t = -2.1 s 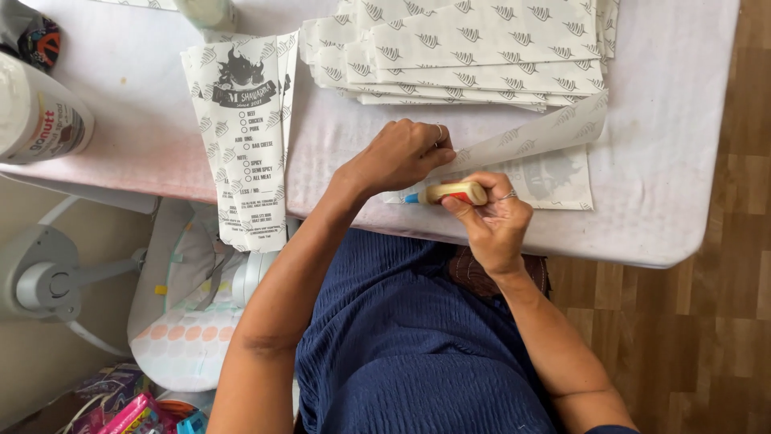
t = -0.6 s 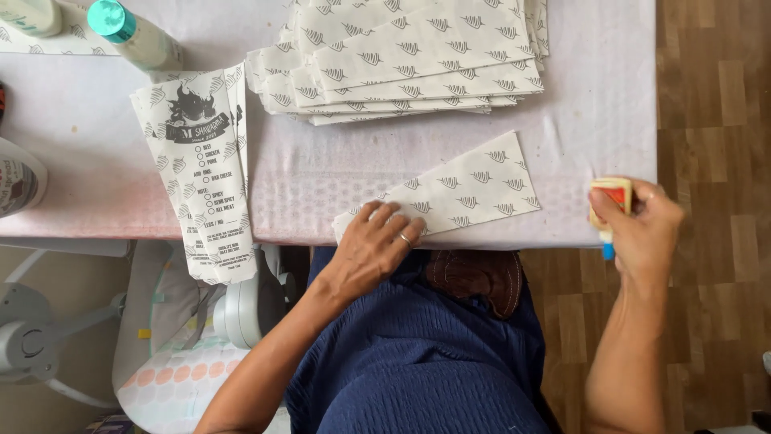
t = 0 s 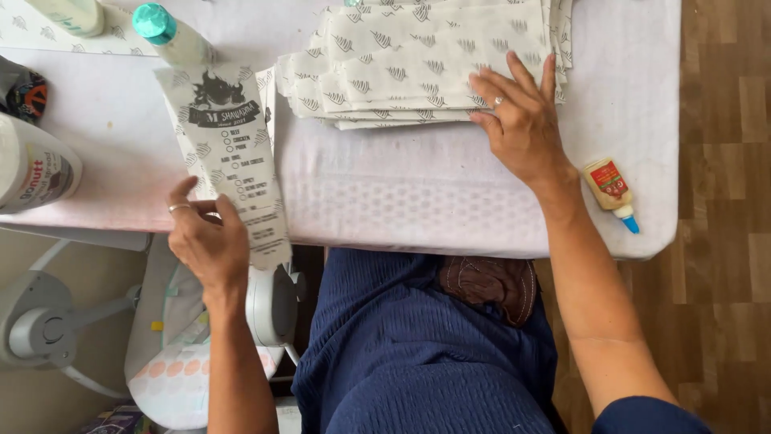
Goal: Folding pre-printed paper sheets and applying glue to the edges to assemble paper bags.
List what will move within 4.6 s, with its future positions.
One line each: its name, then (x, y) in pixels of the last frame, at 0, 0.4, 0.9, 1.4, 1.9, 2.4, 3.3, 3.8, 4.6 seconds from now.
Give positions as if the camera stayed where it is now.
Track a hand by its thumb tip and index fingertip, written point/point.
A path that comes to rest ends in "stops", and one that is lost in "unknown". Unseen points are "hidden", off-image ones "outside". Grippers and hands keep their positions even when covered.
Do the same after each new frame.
glue bottle with blue tip: (610, 190) (610, 190) (658, 200) (561, 211) (631, 213) (513, 205) (496, 210) (582, 248) (607, 185)
folded leaf-print paper bag: (446, 66) (468, 178) (476, 181) (483, 178) (483, 178) (479, 175) (480, 178) (473, 179) (447, 191)
left hand: (215, 197)/(194, 181) (348, 186)/(353, 173) (439, 214)/(436, 195) (432, 187)/(424, 195) (424, 175)/(421, 175) (422, 168)/(415, 169) (421, 211)/(427, 187) (424, 228)/(444, 208) (430, 255)/(426, 210)
right hand: (470, 115)/(470, 80) (490, 210)/(489, 205) (627, 197)/(663, 187) (548, 215)/(569, 198) (623, 210)/(655, 205) (503, 208)/(524, 195) (506, 213)/(510, 195) (596, 245)/(599, 231) (597, 186)/(615, 163)

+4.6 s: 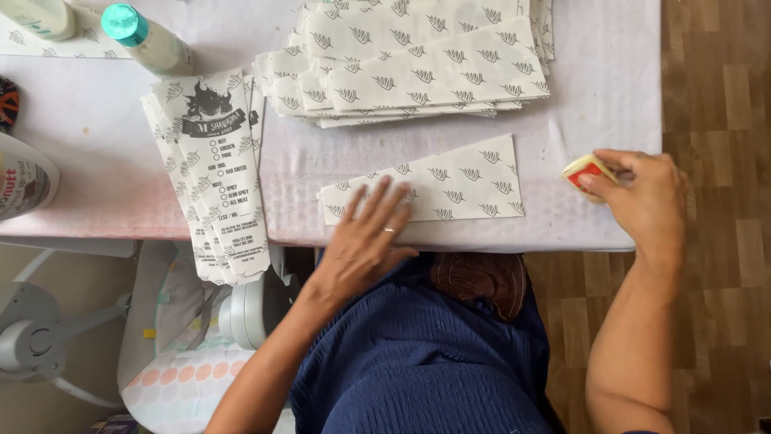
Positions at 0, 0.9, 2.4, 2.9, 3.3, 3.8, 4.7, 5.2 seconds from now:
glue bottle with blue tip: (590, 176) (594, 165) (621, 208) (544, 203) (438, 202) (488, 188) (602, 185) (602, 185)
folded leaf-print paper bag: (431, 187) (218, 153) (224, 169) stops
folded leaf-print paper bag: (440, 72) (452, 172) (469, 174) (469, 173) (471, 172) (459, 172) stops
left hand: (417, 252)/(411, 207) (211, 176)/(208, 163) (409, 175)/(406, 175) (409, 171)/(403, 170) (409, 168)/(402, 168) (418, 198)/(404, 184) (417, 208)/(419, 209) (414, 217)/(420, 212)
right hand: (581, 178)/(598, 154) (486, 215)/(488, 191) (611, 203)/(641, 198) (538, 205)/(559, 198) (432, 206)/(446, 198) (488, 186)/(506, 175) (523, 203)/(520, 202) (514, 205)/(514, 199)

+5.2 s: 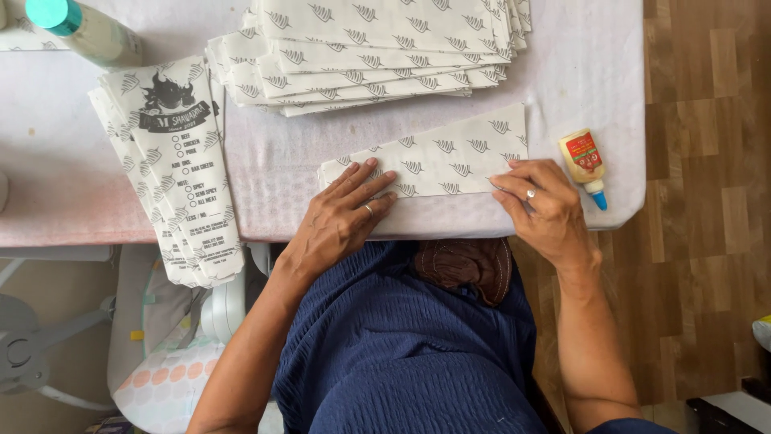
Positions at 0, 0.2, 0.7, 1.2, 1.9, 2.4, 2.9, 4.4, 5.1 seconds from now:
glue bottle with blue tip: (583, 163) (583, 163) (583, 163) (583, 163) (583, 163) (583, 163) (572, 163) (553, 168) (363, 183)
folded leaf-print paper bag: (434, 160) (429, 162) (423, 162) (429, 162) (434, 163) (230, 161) (171, 166) stops
folded leaf-print paper bag: (388, 22) (388, 22) (388, 22) (388, 22) (388, 22) (392, 25) (417, 150) (432, 148) (434, 146)
left hand: (389, 205)/(395, 199) (387, 207)/(395, 198) (366, 196)/(347, 205) (406, 215)/(355, 156) (441, 247)/(425, 174) (206, 201)/(183, 183) (236, 170)/(244, 156) (367, 154)/(363, 156) (370, 147)/(365, 147)
right hand: (493, 187)/(492, 181) (463, 177)/(472, 151) (474, 186)/(480, 113) (473, 191)/(486, 110) (486, 204)/(536, 144) (413, 95)/(411, 36) (543, 159)/(539, 147) (548, 168)/(574, 158) (357, 186)/(368, 170)

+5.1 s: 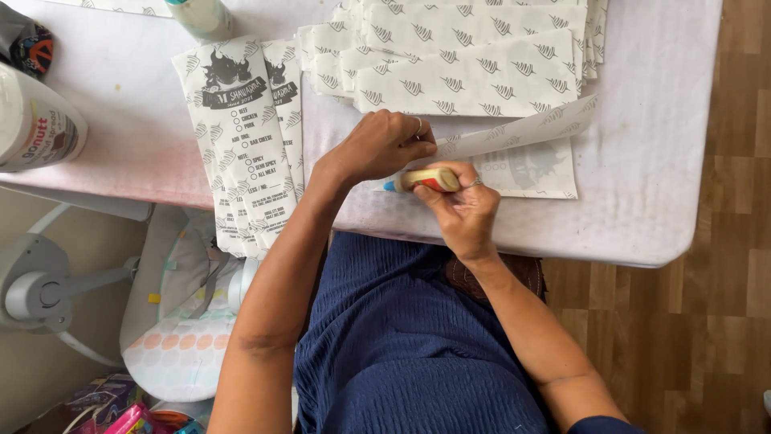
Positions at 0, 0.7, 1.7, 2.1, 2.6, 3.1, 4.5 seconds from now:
glue bottle with blue tip: (429, 181) (637, 179) (636, 189) stops
folded leaf-print paper bag: (494, 157) (482, 160) (472, 161) (471, 158) (470, 160) (473, 162) (458, 194)
folded leaf-print paper bag: (470, 81) (470, 81) (470, 81) (470, 81) (470, 81) (470, 81) (493, 90)
left hand: (434, 149)/(427, 147) (405, 184)/(440, 186) (413, 206)/(416, 187) (392, 190)/(402, 189) (388, 192)/(401, 189) (461, 163)/(463, 139) (415, 237)/(451, 216)
right hand: (419, 183)/(432, 169) (604, 177)/(596, 173) (481, 168)/(484, 149) (467, 182)/(479, 126) (467, 186)/(478, 127) (468, 190)/(476, 128) (520, 111)/(503, 91)

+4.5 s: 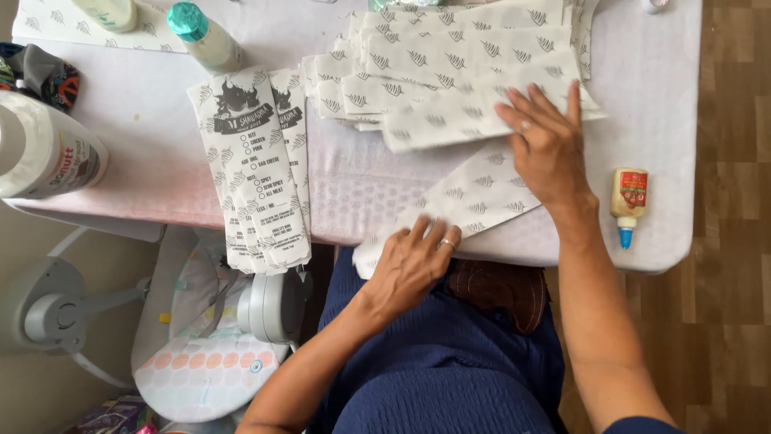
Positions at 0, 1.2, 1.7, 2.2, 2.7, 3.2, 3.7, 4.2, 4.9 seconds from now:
glue bottle with blue tip: (629, 200) (646, 223) (631, 215) (662, 218) (494, 206) (641, 194) (660, 198) stops
folded leaf-print paper bag: (458, 207) (268, 163) stops
folded leaf-print paper bag: (488, 108) (518, 178) (531, 175) (530, 176) (532, 176) (525, 176) (521, 181) stops
left hand: (418, 249)/(452, 228) (471, 208)/(473, 196) (467, 174)/(459, 175) (463, 172)/(457, 175) (462, 170)/(460, 167) (468, 199)/(465, 197) (440, 206)/(443, 201) (421, 213)/(432, 203) (420, 221)/(457, 208)
right hand: (514, 128)/(496, 109) (640, 227)/(678, 217) (618, 214)/(646, 211) (653, 214)/(683, 220) (490, 211)/(509, 202) (658, 181)/(680, 172) (587, 211)/(584, 212) (590, 210)/(582, 209) (580, 209)/(586, 208)

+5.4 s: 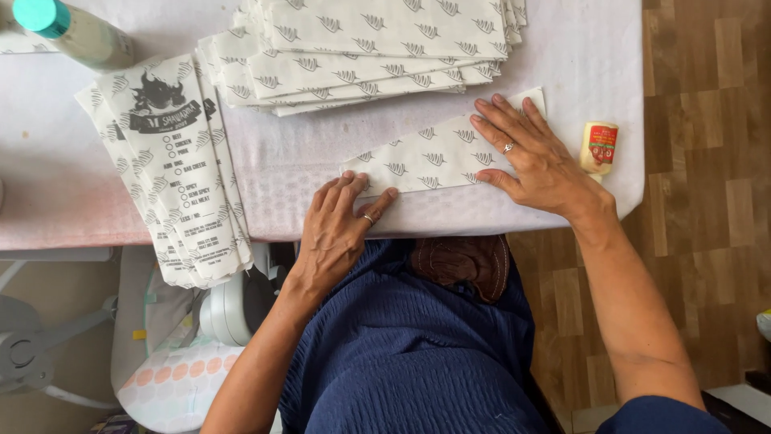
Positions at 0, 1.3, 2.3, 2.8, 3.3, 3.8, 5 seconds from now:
glue bottle with blue tip: (599, 149) (599, 149) (599, 149) (599, 149) (599, 149) (599, 157) (582, 170)
folded leaf-print paper bag: (446, 152) (445, 153) (452, 151) (376, 199) (161, 156) (175, 166) (175, 166)
folded leaf-print paper bag: (388, 24) (388, 24) (388, 24) (388, 24) (394, 135) (427, 150) (441, 149)
left hand: (369, 205)/(395, 188) (445, 219)/(413, 139) (427, 203)/(430, 157) (333, 239)/(324, 203) (168, 185)/(117, 182) (393, 194)/(392, 171) (374, 156)/(368, 159)
right hand: (472, 173)/(468, 118) (418, 224)/(434, 121) (494, 233)/(542, 160) (457, 77)/(455, 51) (449, 150)/(431, 148) (576, 167)/(621, 135) (578, 170)/(603, 164)

